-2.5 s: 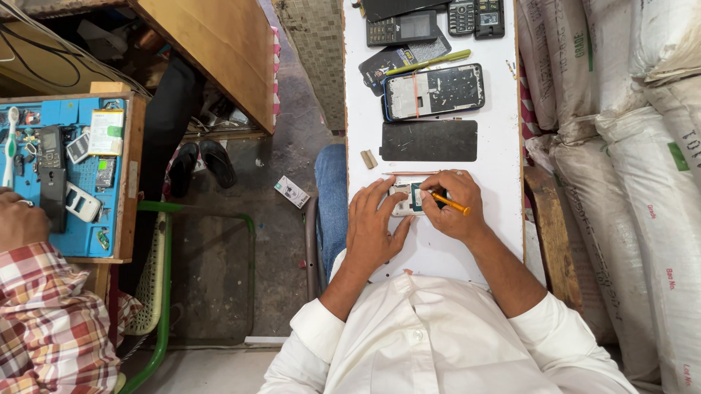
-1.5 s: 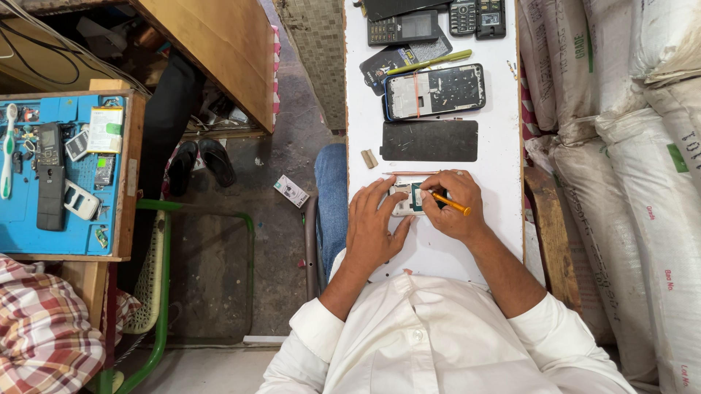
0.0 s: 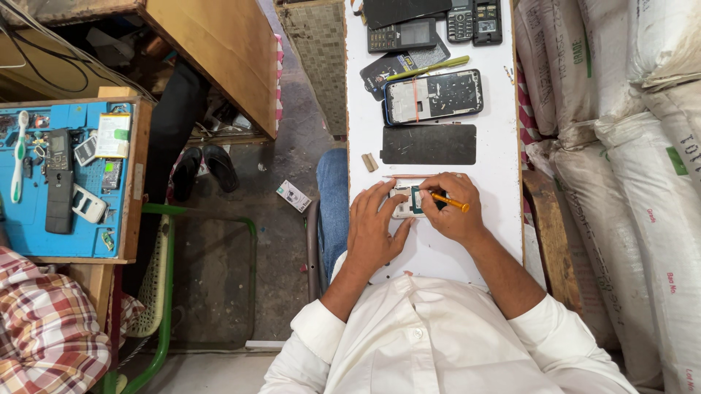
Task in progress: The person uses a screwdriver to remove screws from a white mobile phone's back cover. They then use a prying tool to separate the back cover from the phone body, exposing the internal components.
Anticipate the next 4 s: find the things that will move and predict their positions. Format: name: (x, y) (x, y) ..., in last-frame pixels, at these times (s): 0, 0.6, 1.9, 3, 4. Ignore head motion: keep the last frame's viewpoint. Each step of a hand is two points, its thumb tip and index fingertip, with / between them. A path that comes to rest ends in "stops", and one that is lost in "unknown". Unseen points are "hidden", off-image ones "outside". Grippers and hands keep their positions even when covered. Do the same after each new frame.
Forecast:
orange screwdriver: (448, 201) (447, 195) (445, 191) (466, 179) (461, 180)
right hand: (424, 193)/(425, 189) (419, 190)/(423, 188) (422, 193)/(422, 186) (448, 180)/(451, 177) (442, 178)/(445, 175)

